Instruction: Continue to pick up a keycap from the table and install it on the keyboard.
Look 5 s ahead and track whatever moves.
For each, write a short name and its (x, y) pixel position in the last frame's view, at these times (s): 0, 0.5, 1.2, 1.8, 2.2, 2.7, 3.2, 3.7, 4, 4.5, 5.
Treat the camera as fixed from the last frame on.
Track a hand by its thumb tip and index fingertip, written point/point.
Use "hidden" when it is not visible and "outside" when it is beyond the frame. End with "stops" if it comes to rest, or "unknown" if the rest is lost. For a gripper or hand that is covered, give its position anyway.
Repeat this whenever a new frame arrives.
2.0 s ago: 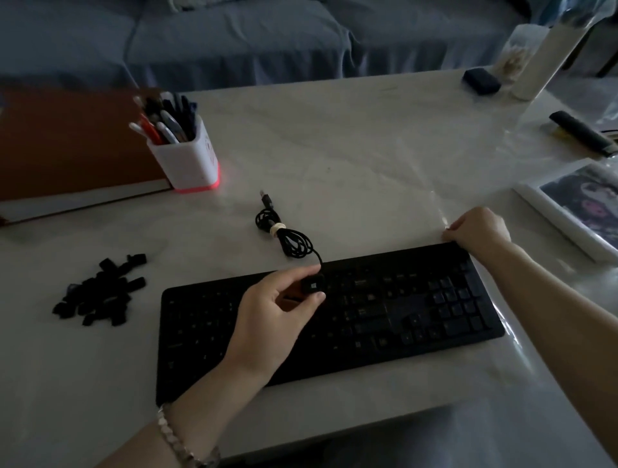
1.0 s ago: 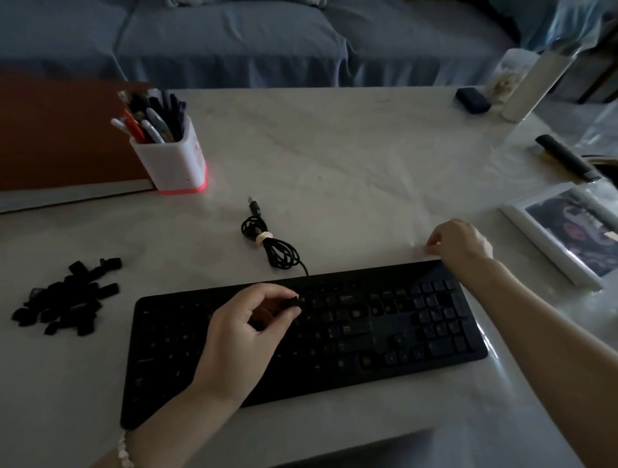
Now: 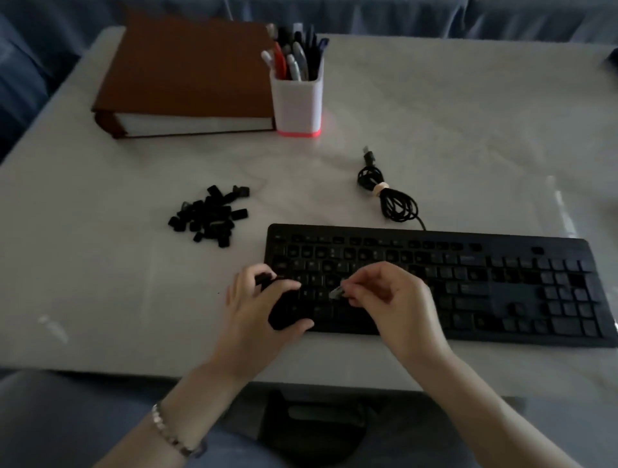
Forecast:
black Windows-logo keycap: (264, 280) (256, 288) (258, 286) (262, 287) (263, 287) (271, 284) (276, 284) (282, 285) (288, 287) (298, 309) (298, 314)
small metal clip: (337, 291) (311, 301) (307, 300) (304, 299) (301, 299) (303, 302) hidden hidden hidden hidden hidden
black keycap: hidden hidden hidden hidden hidden hidden (306, 287) (348, 286) (361, 300) hidden hidden
left hand: (309, 318)/(296, 284) (298, 318)/(291, 294) (299, 321)/(291, 295) (301, 319)/(295, 308) (303, 320)/(294, 303) (302, 327)/(291, 308) (302, 286)/(295, 282) (280, 284)/(298, 274) (286, 294)/(294, 277) (299, 315)/(306, 300) (293, 322)/(293, 302)
right hand: (346, 286)/(346, 282) (316, 303)/(313, 300) (313, 292)/(305, 291) (311, 314)/(306, 320) (301, 294)/(295, 294) (304, 295)/(298, 294) (331, 289)/(310, 288) (342, 277)/(331, 276) (347, 290)/(343, 288) (304, 317)/(300, 296) (300, 329)/(299, 313)

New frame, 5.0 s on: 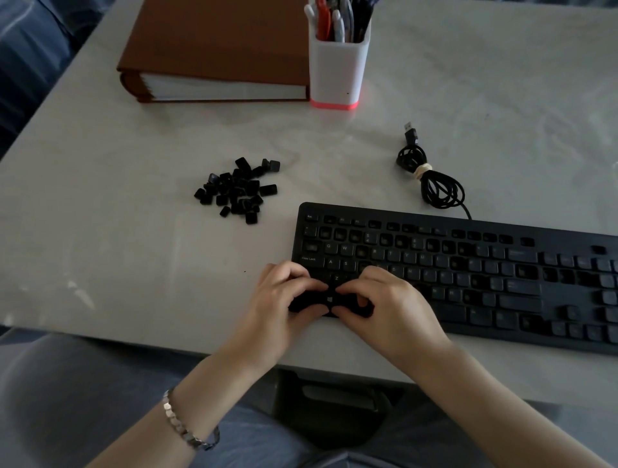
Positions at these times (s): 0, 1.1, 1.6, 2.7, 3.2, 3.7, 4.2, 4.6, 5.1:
black keycap: hidden hidden hidden (538, 288) (536, 297) (569, 322) (548, 329) (535, 325) (536, 325)
left hand: (322, 305)/(323, 285) (324, 300)/(323, 282) (326, 297)/(326, 282) (554, 302)/(580, 279) (543, 307)/(571, 296) (545, 324)/(597, 302) (499, 320)/(510, 301) (490, 323)/(519, 315) (485, 321)/(522, 309)
right hand: (331, 314)/(330, 297) (333, 305)/(334, 288) (328, 289)/(332, 284) (541, 278)/(510, 269) (555, 311)/(539, 291) (546, 336)/(572, 310) (532, 340)/(532, 313) (525, 333)/(522, 305) (522, 331)/(519, 307)

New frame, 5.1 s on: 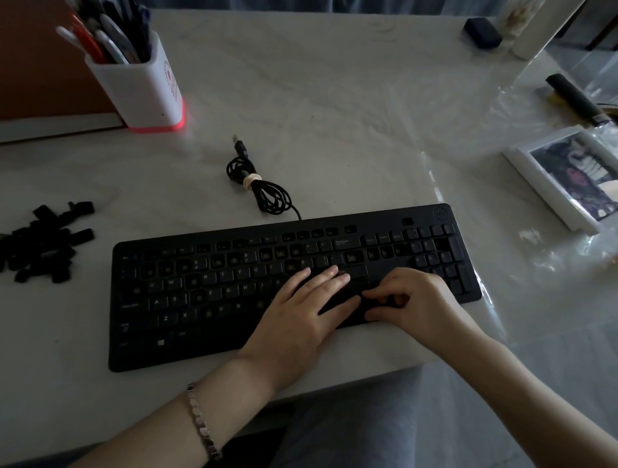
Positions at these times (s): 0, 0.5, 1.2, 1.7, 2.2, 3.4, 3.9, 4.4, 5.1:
black keycap: hidden hidden hidden hidden (85, 236) (336, 272) (344, 270) (342, 274) (362, 255)
left hand: (327, 314)/(354, 292) (327, 317)/(355, 297) (84, 244)/(105, 227) (71, 277)/(62, 269) (9, 276)/(15, 275) (342, 287)/(354, 261) (345, 283)/(355, 261) (337, 296)/(341, 271) (316, 272)/(321, 253)
right hand: (361, 313)/(355, 291) (363, 294)/(357, 289) (245, 220)/(229, 214) (173, 206)/(182, 198) (83, 230)/(91, 231) (339, 289)/(339, 266) (346, 293)/(345, 262) (344, 285)/(337, 267) (357, 262)/(353, 247)

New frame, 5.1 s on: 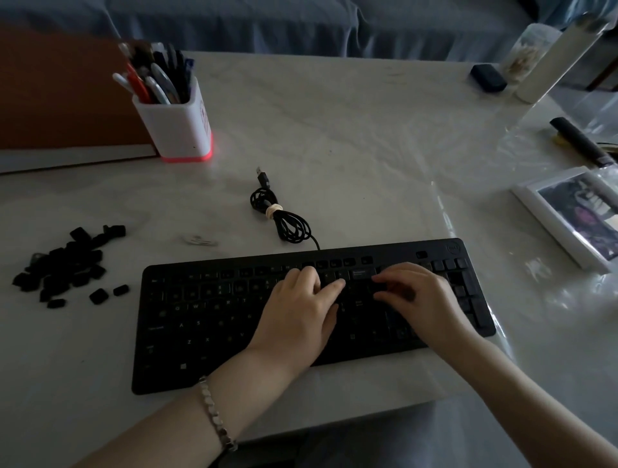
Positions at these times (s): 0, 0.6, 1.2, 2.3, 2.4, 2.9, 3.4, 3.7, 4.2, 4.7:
black keycap: hidden hidden hidden (235, 258) (238, 263) (302, 289) (404, 281) (393, 286) stops
left hand: (334, 303)/(338, 283) (341, 301)/(350, 283) (332, 329)/(356, 292) (254, 272)/(236, 231) (257, 273)/(243, 229) (311, 306)/(307, 256) (352, 310)/(312, 265) stops
right hand: (373, 293)/(369, 278) (368, 292)/(363, 280) (367, 286)/(363, 281) (249, 271)/(229, 270) (253, 275)/(236, 276) (291, 294)/(292, 287) (400, 291)/(397, 277) (391, 296)/(385, 282) (389, 292)/(382, 280) (387, 290)/(380, 277)

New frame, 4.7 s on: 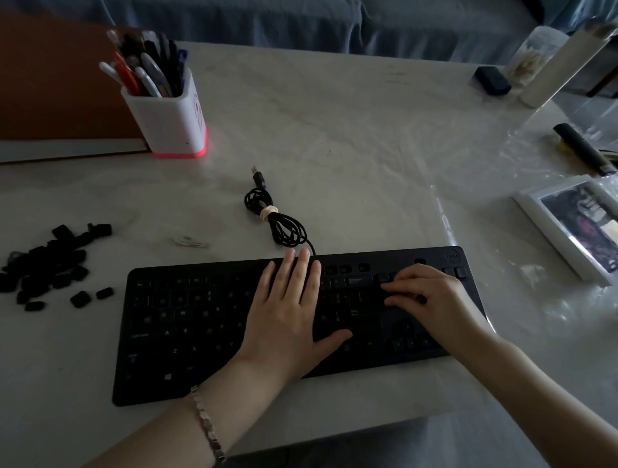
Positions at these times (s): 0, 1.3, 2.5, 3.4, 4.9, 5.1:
small black keycap: hidden hidden hidden (80, 259) (166, 258) (169, 262)
left hand: (345, 323)/(306, 271) (51, 289)/(32, 253) (60, 334)/(41, 309) (82, 254)/(73, 252) (171, 270)/(173, 250) (177, 276)/(186, 259)
right hand: (384, 299)/(378, 285) (90, 274)/(84, 241) (100, 255)/(96, 248) (160, 278)/(143, 267) (171, 277)/(153, 255) (174, 282)/(147, 259)

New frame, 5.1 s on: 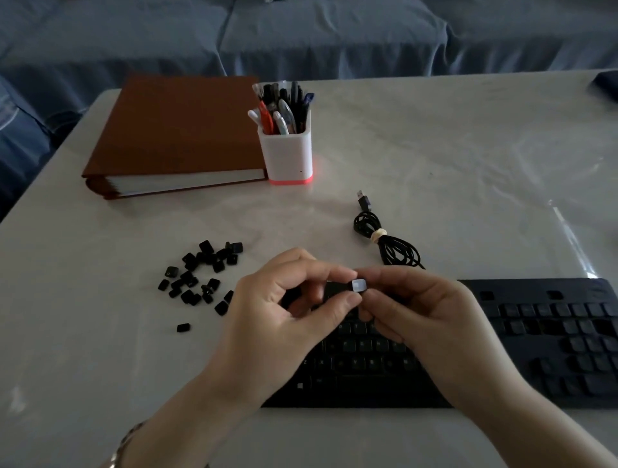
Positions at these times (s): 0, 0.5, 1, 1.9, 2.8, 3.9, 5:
small black keycap: (358, 285) (372, 294) (417, 338) (439, 294) (456, 293) stops
left hand: (362, 297)/(372, 283) (380, 306)/(382, 288) (419, 342)/(427, 332) (422, 272)/(411, 277) (417, 274)/(409, 273) stops
right hand: (364, 304)/(343, 281) (368, 305)/(364, 284) (409, 345)/(410, 336) (436, 294)/(430, 287) (453, 294)/(446, 287) (450, 285)/(438, 285) (445, 295)/(442, 293)

